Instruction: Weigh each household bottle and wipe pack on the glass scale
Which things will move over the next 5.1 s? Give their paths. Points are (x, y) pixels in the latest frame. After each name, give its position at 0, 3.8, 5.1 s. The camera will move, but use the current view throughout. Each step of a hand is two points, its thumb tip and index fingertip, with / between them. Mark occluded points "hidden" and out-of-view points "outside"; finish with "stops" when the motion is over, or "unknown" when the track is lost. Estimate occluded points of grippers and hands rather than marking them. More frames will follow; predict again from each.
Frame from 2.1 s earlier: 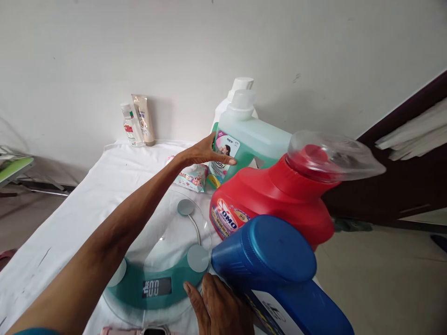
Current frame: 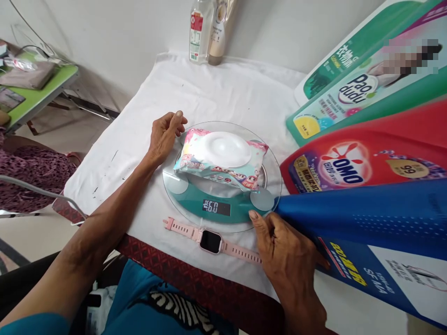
blue plastic bottle: (370, 242) hidden (249, 100)
right hand: (250, 215)/(261, 233) (250, 219)/(257, 213) (253, 217)/(263, 238)

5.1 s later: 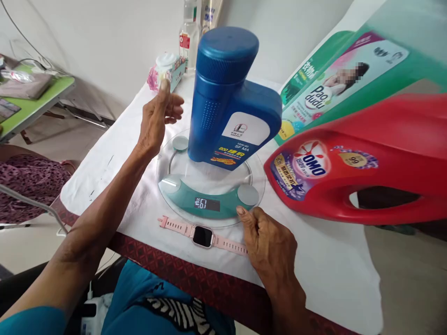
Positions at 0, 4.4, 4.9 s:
red OMO detergent bottle: (360, 163) (360, 163) (393, 138)
left hand: (174, 78)/(184, 111) outside unknown
right hand: (239, 209)/(250, 230) (268, 199)/(250, 195) (238, 206)/(235, 214)

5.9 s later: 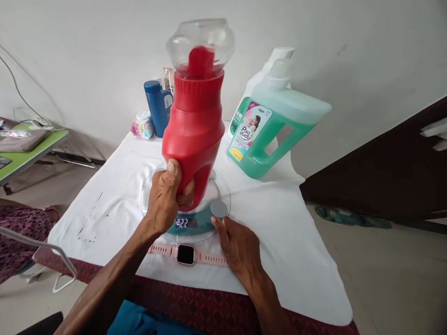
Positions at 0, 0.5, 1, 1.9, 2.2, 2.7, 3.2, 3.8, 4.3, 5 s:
red OMO detergent bottle: (193, 135) (182, 141) (183, 140) (183, 140) (183, 140) (183, 140) (179, 147) (130, 100) (142, 114) (138, 116)
left hand: (169, 153)/(177, 196) (162, 163)/(165, 201) (140, 159)/(152, 172) (153, 172)/(161, 180) (153, 172)/(160, 181) (149, 179)/(158, 175) (173, 172)/(171, 185) (112, 95)/(113, 128) (121, 104)/(127, 129) (220, 109)/(209, 111)
right hand: (214, 219)/(226, 239) (214, 217)/(227, 239) (218, 214)/(227, 239) (222, 181)/(228, 181) (220, 183)/(224, 183) (223, 181)/(224, 183) (222, 181)/(225, 184) (228, 179)/(226, 183) stops

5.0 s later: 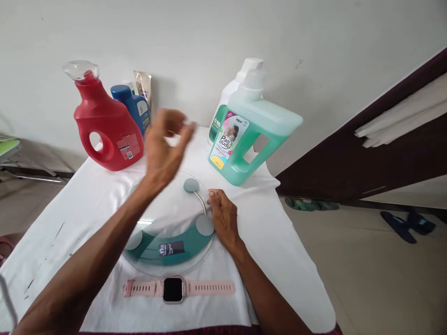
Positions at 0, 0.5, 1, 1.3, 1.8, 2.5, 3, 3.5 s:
translucent jug of green detergent: (249, 135) (250, 131) (251, 127) (265, 107) (167, 153) (155, 168) (152, 171) (152, 171)
right hand: (213, 191)/(207, 198) (212, 198)/(208, 202) (216, 193)/(212, 203) (215, 191)/(211, 203) (217, 193)/(212, 206) (232, 263)/(228, 251) outside/(193, 326) (184, 329)/(179, 334)

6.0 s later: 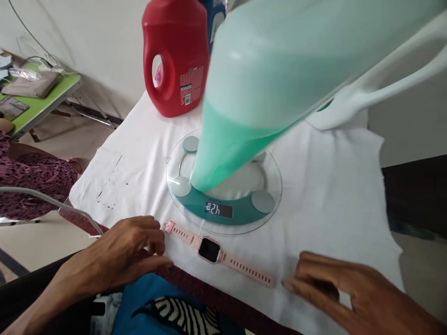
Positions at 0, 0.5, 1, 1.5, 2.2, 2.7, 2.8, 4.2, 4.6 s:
translucent jug of green detergent: (272, 88) (272, 88) (245, 110) outside (234, 36) (225, 46) (226, 53) stops
white jug with green label: (363, 93) (363, 93) (363, 93) (363, 93) (363, 93) (363, 93) (363, 93) hidden (446, 63)
left hand: (170, 251)/(160, 257) (208, 151)/(197, 157) (275, 122)/(234, 140) unknown
right hand: (283, 266)/(301, 286) (317, 159)/(303, 187) (303, 154)/(284, 178) (319, 149)/(293, 178) (310, 148)/(292, 179) (306, 150)/(290, 179) (305, 150)/(290, 178) unknown

